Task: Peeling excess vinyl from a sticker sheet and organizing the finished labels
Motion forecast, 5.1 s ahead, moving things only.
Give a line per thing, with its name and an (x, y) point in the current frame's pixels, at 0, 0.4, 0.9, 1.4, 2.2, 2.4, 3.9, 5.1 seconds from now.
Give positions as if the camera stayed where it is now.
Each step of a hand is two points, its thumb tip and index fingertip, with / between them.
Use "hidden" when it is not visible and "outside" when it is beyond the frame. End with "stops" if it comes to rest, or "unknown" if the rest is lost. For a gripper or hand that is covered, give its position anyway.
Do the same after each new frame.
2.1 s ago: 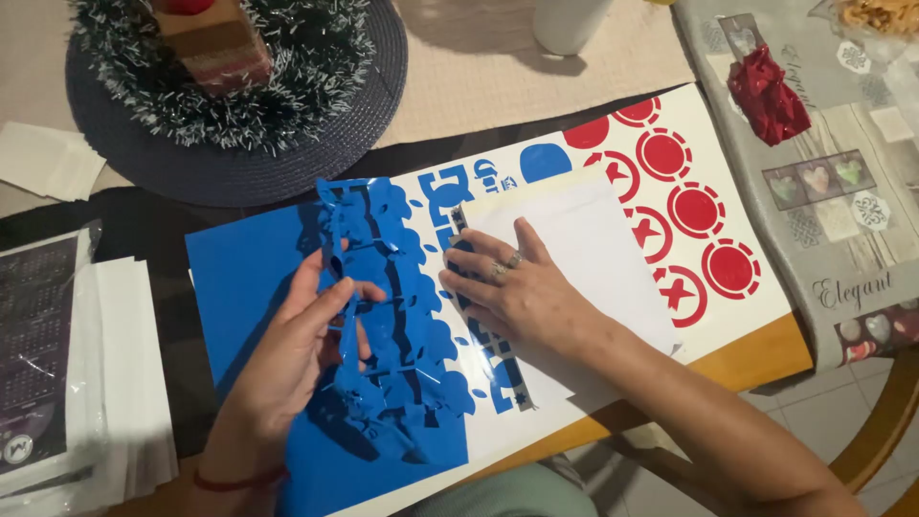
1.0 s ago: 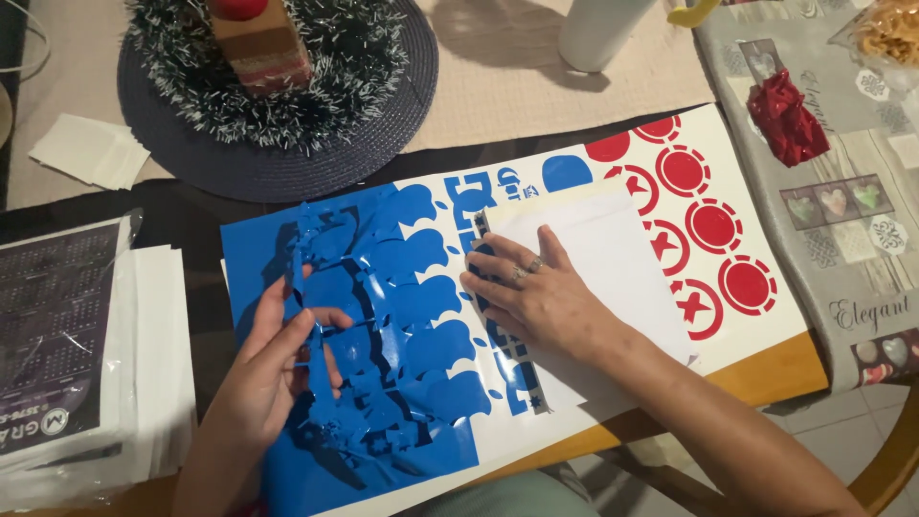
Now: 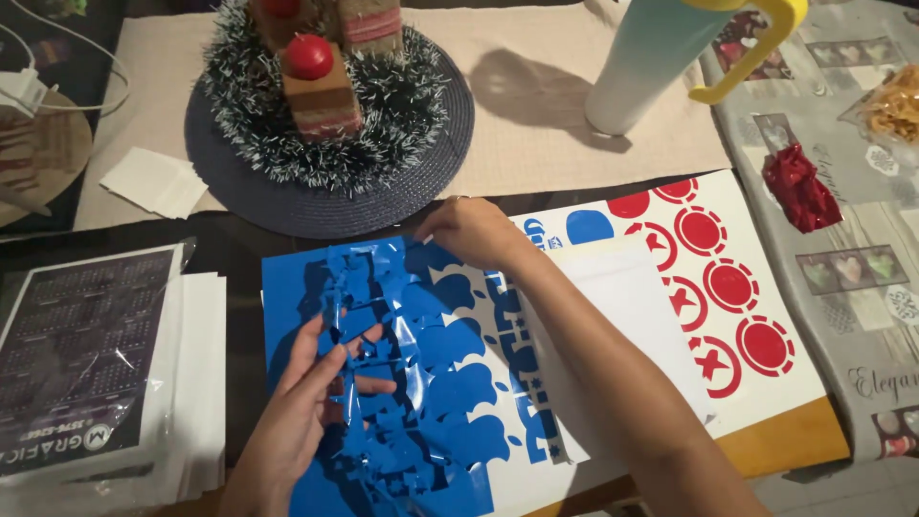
blue excess vinyl: (376, 371) (375, 376) (375, 382) (370, 391) (355, 397) (358, 402) (343, 395) (335, 397)
left hand: (337, 339)/(329, 302) (333, 341)/(333, 305) (326, 345)/(332, 306) (318, 358)/(330, 319) (310, 368)/(320, 334) (311, 371)/(323, 339) (296, 378)/(308, 347) (290, 377)/(299, 340)
right hand: (436, 230)/(416, 240) (440, 234)/(412, 243) (437, 256)/(428, 247) (426, 284)/(423, 248) (444, 324)/(422, 257) (437, 336)/(423, 261) (433, 368)/(419, 266) (455, 428)/(461, 409)

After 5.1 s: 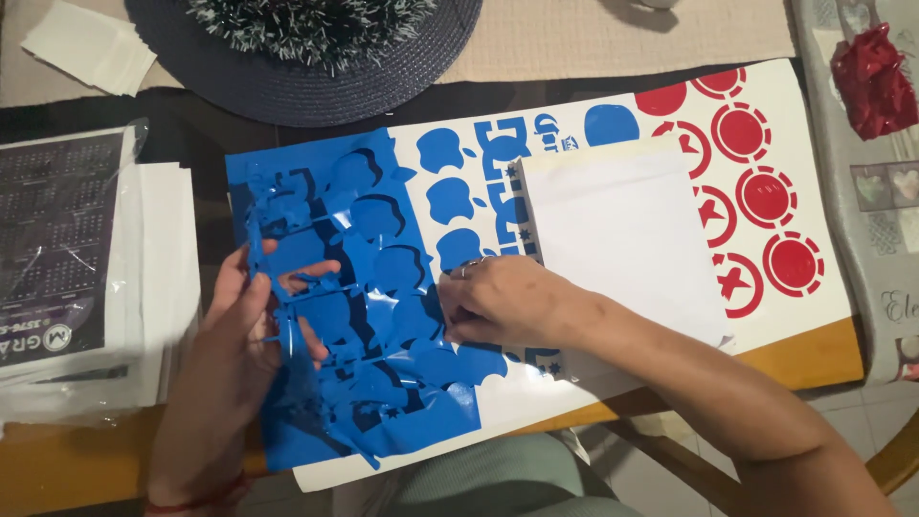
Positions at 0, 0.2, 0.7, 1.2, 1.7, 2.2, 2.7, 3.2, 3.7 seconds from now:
blue excess vinyl: (319, 304) (314, 303) (315, 304) (308, 300) (307, 307) (311, 299) (337, 263) (338, 285) (345, 288)
white notepad: (620, 247) (620, 247) (620, 247) (620, 247) (620, 247) (620, 247) (620, 247) (626, 251) (642, 237)
left hand: (262, 279)/(277, 243) (257, 273)/(273, 237) (249, 263)/(270, 235) (253, 260)/(270, 234) (248, 255)/(268, 231) (280, 299)/(272, 232) (322, 246)/(294, 198) (321, 273)/(296, 222) (326, 266)/(303, 218)
right hand: (450, 340)/(458, 321) (443, 343)/(453, 321) (467, 372)/(462, 338) (461, 383)/(454, 342) (437, 395)/(442, 309) (483, 323)/(458, 248) (504, 304)/(481, 236) (696, 206)/(708, 172) (703, 209)/(703, 219)

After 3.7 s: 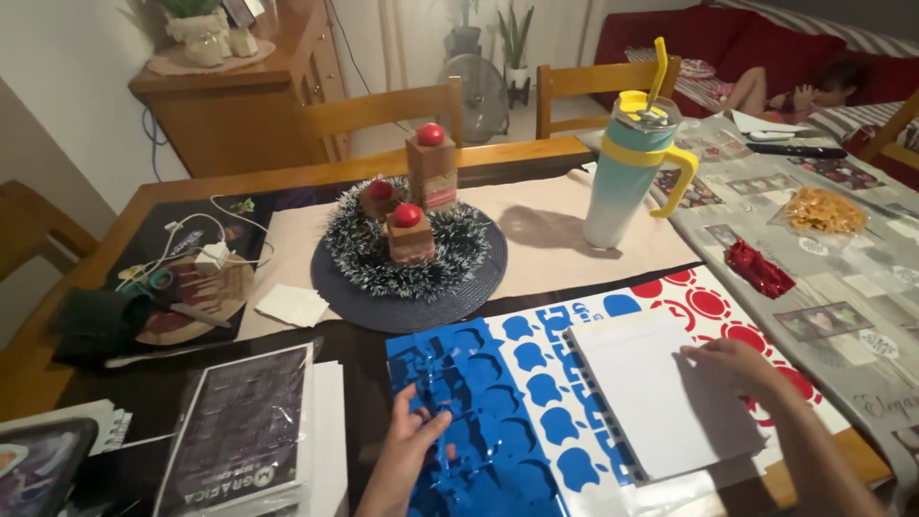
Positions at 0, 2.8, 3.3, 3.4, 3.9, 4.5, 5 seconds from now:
blue excess vinyl: (452, 428) hidden hidden hidden (445, 422) (487, 412) (487, 419)
blue logo sticker sheet: (560, 402) (553, 392) (555, 389) (554, 390) (575, 376) (586, 384) (586, 384)
white notepad: (661, 391) (843, 354) (843, 354) (843, 354) (843, 354) (837, 368) (832, 369)
right hand: (687, 352)/(694, 363) (698, 457)/(744, 421) (693, 461)/(746, 422) (694, 464)/(735, 423) (747, 424)/(763, 412) outside (896, 403)/(908, 429)

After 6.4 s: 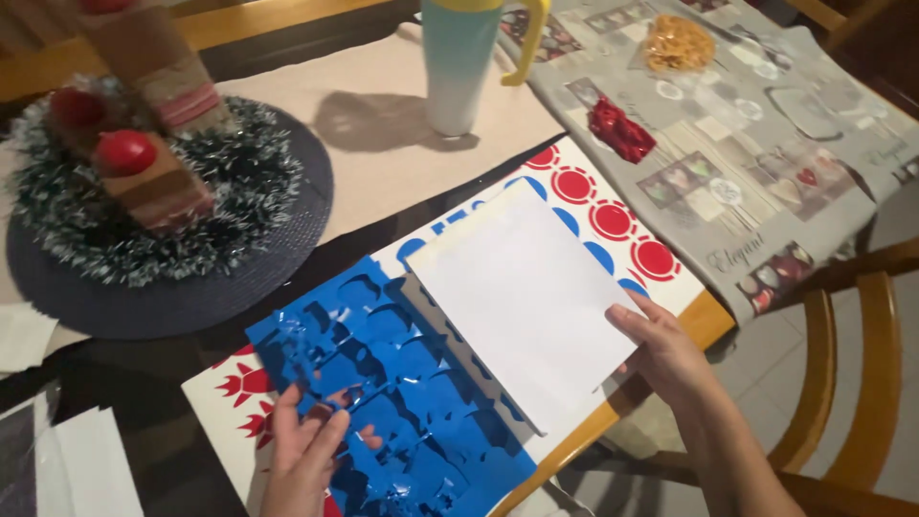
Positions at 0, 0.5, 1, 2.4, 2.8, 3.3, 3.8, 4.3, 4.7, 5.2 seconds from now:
blue excess vinyl: (373, 402) (367, 409) (369, 400) (355, 403) (356, 407) (359, 408) (345, 405) (340, 416) (337, 430) (331, 442)
left hand: (337, 407)/(307, 376) (337, 395)/(306, 371) (336, 381)/(313, 363) (303, 411)/(295, 391) (281, 408)/(298, 409) (302, 392)/(307, 387) (249, 399)/(277, 377) (241, 407)/(263, 387) (254, 451)/(258, 427) (232, 443)/(245, 433)
right hand: (609, 310)/(593, 292) (553, 278)/(547, 237) (405, 266)/(391, 248) (412, 321)/(378, 250) (412, 292)/(382, 261) (404, 295)/(379, 263) (398, 287)/(371, 263) unknown

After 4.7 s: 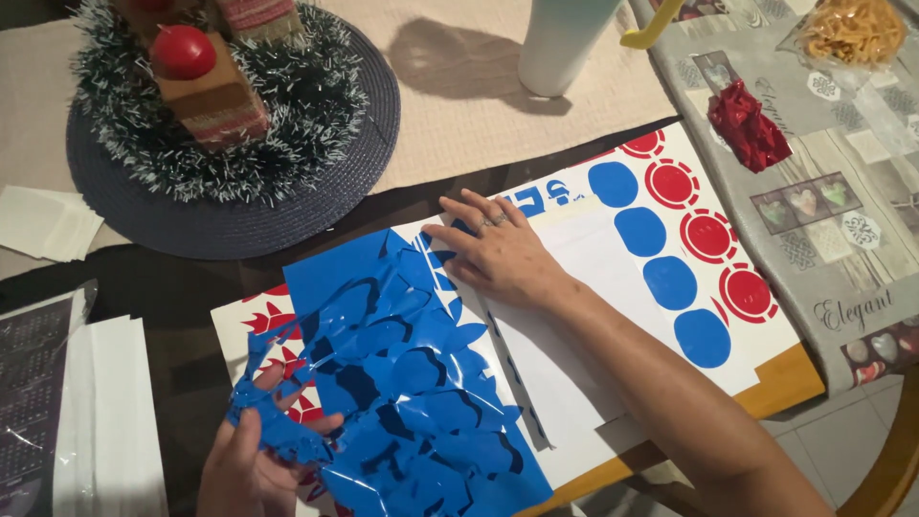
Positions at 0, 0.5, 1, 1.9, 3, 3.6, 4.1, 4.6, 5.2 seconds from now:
blue excess vinyl: (352, 402) (344, 408) (333, 410) (348, 410) (378, 420) (400, 429) (400, 403) (424, 354) (434, 345)
left hand: (265, 409)/(275, 378) (248, 389)/(263, 377) (229, 407)/(268, 384) (341, 469)/(344, 424) (378, 395)/(351, 372) (392, 387)/(353, 358) (333, 387)/(360, 329) (440, 405)/(418, 354) (407, 405)/(418, 376)

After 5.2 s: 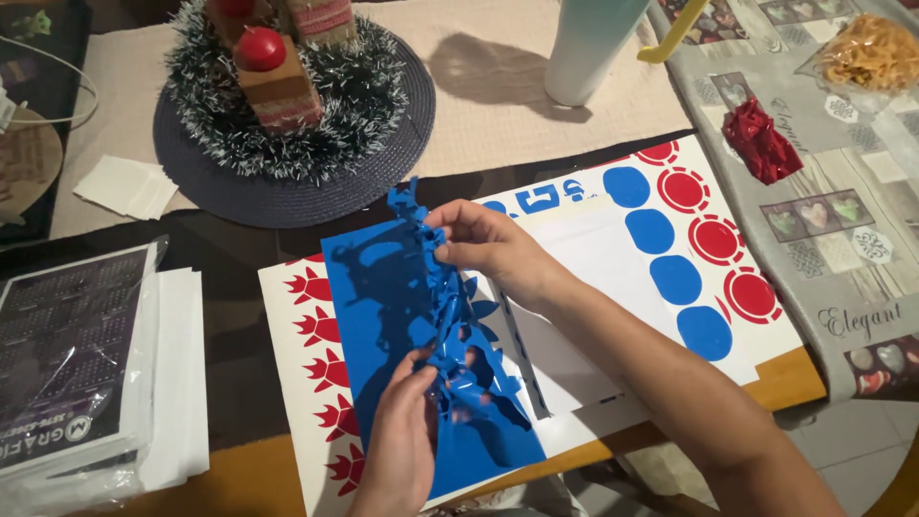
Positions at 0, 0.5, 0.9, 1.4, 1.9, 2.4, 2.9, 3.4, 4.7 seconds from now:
blue excess vinyl: (449, 309) (449, 311) (443, 313) (428, 317) (417, 317) (410, 323) (405, 323) (402, 323) (394, 326)
left hand: (421, 358)/(433, 342) (463, 358)/(459, 335) (451, 355)/(448, 335) (436, 360)/(430, 342) (418, 360)/(418, 342) (408, 350)/(397, 343) (395, 347)/(386, 337) (387, 348)/(378, 336) (363, 341)/(358, 331)
right hand: (435, 254)/(425, 231) (427, 255)/(427, 246) (458, 257)/(448, 225) (526, 401)/(518, 335) (519, 421)/(516, 331) (508, 452)/(517, 322) stops

